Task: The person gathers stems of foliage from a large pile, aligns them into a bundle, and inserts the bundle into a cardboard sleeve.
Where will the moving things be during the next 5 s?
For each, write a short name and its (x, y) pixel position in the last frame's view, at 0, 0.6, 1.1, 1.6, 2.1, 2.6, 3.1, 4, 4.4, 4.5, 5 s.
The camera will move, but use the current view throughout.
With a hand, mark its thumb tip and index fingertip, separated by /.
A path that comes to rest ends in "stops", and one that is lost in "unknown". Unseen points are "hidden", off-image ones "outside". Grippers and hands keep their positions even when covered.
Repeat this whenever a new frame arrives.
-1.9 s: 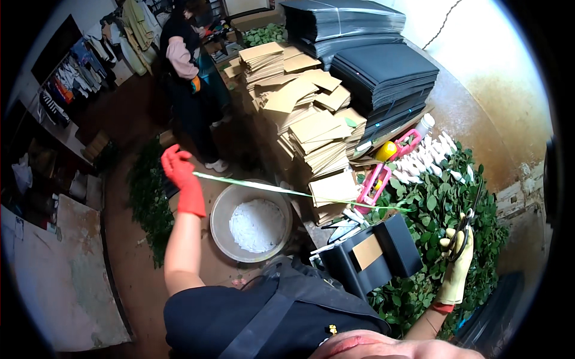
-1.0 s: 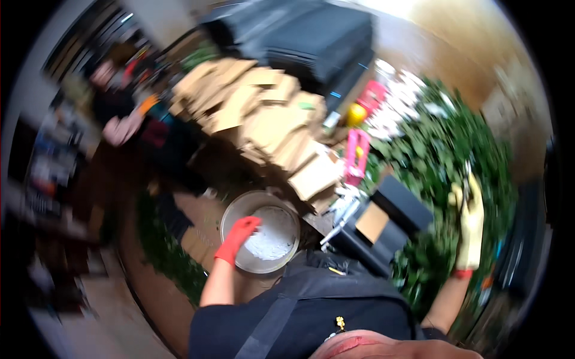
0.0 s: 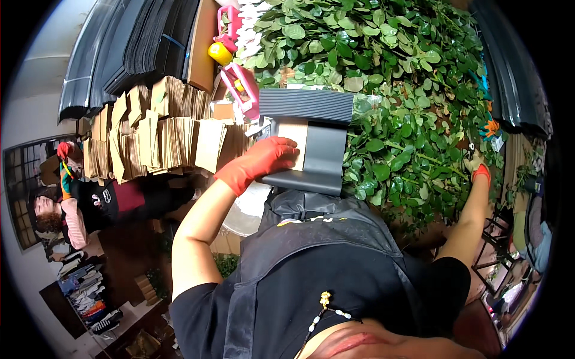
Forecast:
leafy rose stem: hidden hidden outside (334, 0) (332, 37) hidden hidden hidden hidden hidden hidden
leafy rose stem: hidden hidden hidden hidden hidden (342, 16) (335, 64) hidden hidden hidden hidden
leafy rose stem: hidden hidden hidden hidden hidden hidden hidden (317, 38) (344, 26) (324, 17) (333, 22)
white bud net: hidden hidden hidden hidden hidden hidden hidden (252, 56) (273, 20) (253, 24) (257, 36)
left hand: (291, 163)/(298, 153) (285, 158)/(298, 152) (296, 164)/(302, 155) (294, 167)/(301, 157) (293, 166)/(302, 155) (294, 163)/(302, 153) (294, 164)/(302, 154) (305, 162)/(310, 153) (305, 160)/(310, 152) (302, 160)/(306, 151) (297, 155)/(301, 150)
right hand: (467, 158)/(474, 150) (482, 132)/(485, 127) outside (382, 3)/outside (357, 41)/(359, 29) (359, 20)/(359, 21) (359, 79)/(362, 68) (380, 45)/(371, 38) (404, 49)/(398, 45) (393, 36)/(387, 24) (416, 39)/(404, 12)

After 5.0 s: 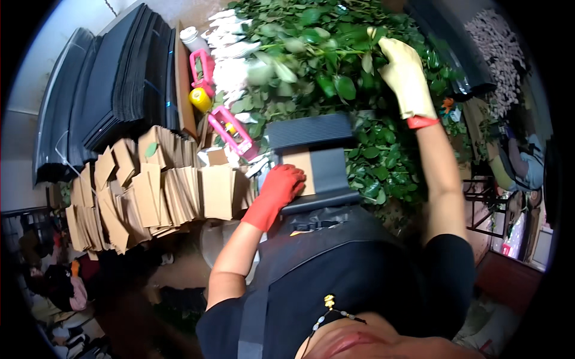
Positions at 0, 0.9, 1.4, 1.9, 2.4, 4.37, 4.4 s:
leafy rose stem: (332, 54) (361, 183) (357, 181) (363, 181) stops
leafy rose stem: hidden hidden hidden (332, 90) (348, 138) (356, 173) (356, 173)
white bud net: hidden hidden hidden hidden (265, 177) (301, 175) (301, 175)
white bud net: (259, 72) (301, 189) stops
left hand: (302, 183)/(304, 177) (299, 182)/(305, 169) (295, 197)/(299, 185) (298, 197)/(300, 187) (296, 197)/(299, 178) (297, 183)/(296, 169) (298, 181)/(296, 169)
right hand: (387, 57)/(377, 36) (398, 176)/(390, 175) (385, 187)/(382, 182) (354, 103)/(350, 95) (389, 129)/(374, 120) (356, 79)/(350, 63) (350, 71)/(345, 55)

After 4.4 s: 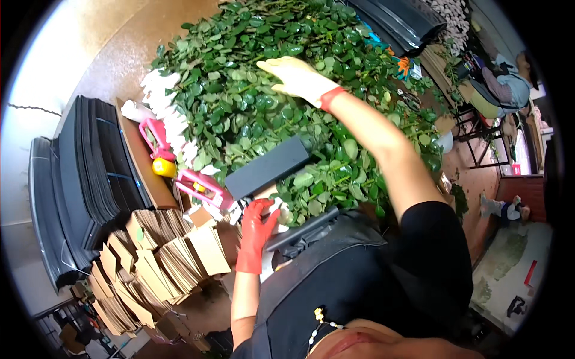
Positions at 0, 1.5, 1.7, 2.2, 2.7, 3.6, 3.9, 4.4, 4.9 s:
leafy rose stem: hidden (196, 49) (208, 46) (197, 47) (229, 100) (277, 124) hidden hidden hidden
leafy rose stem: hidden hidden hidden hidden hidden hidden (267, 97) (256, 102) (323, 152)
white bud net: hidden hidden hidden hidden hidden hidden hidden (191, 153) (264, 202)
left hand: (277, 214)/(271, 204) (281, 216)/(277, 212) (285, 220)/(281, 213) (282, 214)/(278, 208) (280, 211)/(275, 205) (278, 207)/(274, 202) (275, 207)/(270, 202) (273, 204)/(269, 199) (274, 203)/(260, 187)
right hand: (279, 87)/(266, 74) (217, 52)/(193, 36) (218, 48)/(208, 38) (217, 40)/(215, 40) (266, 118)/(253, 106) (316, 138)/(310, 118) (305, 92)/(300, 85) (292, 74)/(282, 71) (355, 133)/(357, 133)

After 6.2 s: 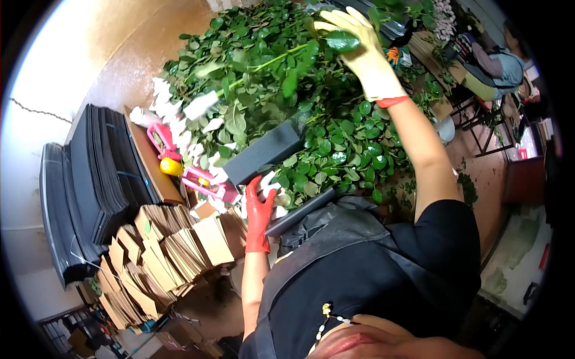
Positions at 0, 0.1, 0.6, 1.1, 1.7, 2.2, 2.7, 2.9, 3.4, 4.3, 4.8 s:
leafy rose stem: (283, 57) (282, 67) (305, 154) (311, 144) (309, 147) (310, 147) (309, 149) (311, 150) (300, 157) stops
white bud net: (201, 105) (191, 103) (261, 180) (261, 180) (260, 179) (246, 194) hidden hidden hidden hidden hidden
white bud net: (270, 182) (270, 182) (270, 182) (270, 182) (270, 182) (270, 182) (267, 188) (246, 195) hidden hidden hidden
white bud net: hidden hidden hidden (270, 201) (270, 201) (270, 201) (270, 201) (270, 201) (271, 201) (261, 221) (265, 264)
white bud net: (279, 212) (279, 212) (279, 212) (279, 212) (279, 212) (279, 212) (279, 212) (279, 212) (279, 212) (279, 211) (271, 264)
left hand: (275, 191)/(262, 178) (274, 190)/(260, 178) (276, 189)/(266, 182) (262, 177)/(259, 180) (259, 183)/(255, 189) (236, 198)/(243, 199) (263, 189)/(263, 196) (233, 200)/(239, 202) (268, 201)/(266, 206) (272, 214)/(268, 212) (271, 262)/(265, 258)
right hand: (339, 46)/(323, 36) (350, 59)/(336, 48) (330, 133)/(321, 120) (283, 170)/(290, 162) (285, 171)/(289, 163) (286, 170)/(290, 162) (290, 177)/(292, 166) (291, 177)/(294, 168) (297, 190)/(295, 185) (299, 196)/(299, 192) (300, 194)/(300, 193)

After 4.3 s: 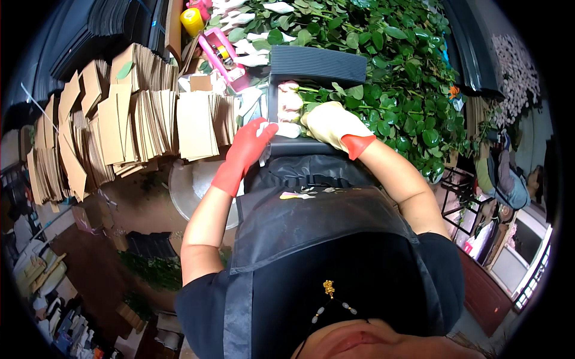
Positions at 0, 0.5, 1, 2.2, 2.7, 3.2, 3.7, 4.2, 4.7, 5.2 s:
black corrugated wrapping sheet: (316, 85) (316, 85) (316, 85) (316, 85) (316, 85) (316, 85) (316, 85) (316, 85) (317, 105) (315, 104)
white bud net: (263, 128) (235, 177) hidden hidden hidden hidden hidden hidden hidden hidden
white bud net: (287, 130) (239, 180) hidden hidden hidden hidden hidden hidden hidden hidden
left hand: (276, 129)/(268, 125) (239, 177)/(233, 170) (294, 138)/(276, 98) (295, 113)/(286, 101) (295, 113)/(283, 102) (293, 100)/(271, 82) (295, 103)/(271, 84) (293, 103)/(275, 85) (273, 93)/(276, 90) (310, 122)/(317, 91)
right hand: (315, 130)/(315, 126) (318, 129)/(317, 127) (311, 119)/(315, 118) (308, 107)/(312, 101) (305, 99)/(308, 97) (308, 105)/(311, 104) (301, 95)/(298, 92) (346, 162)/(356, 168) (334, 124)/(330, 107) (325, 138)/(320, 111)

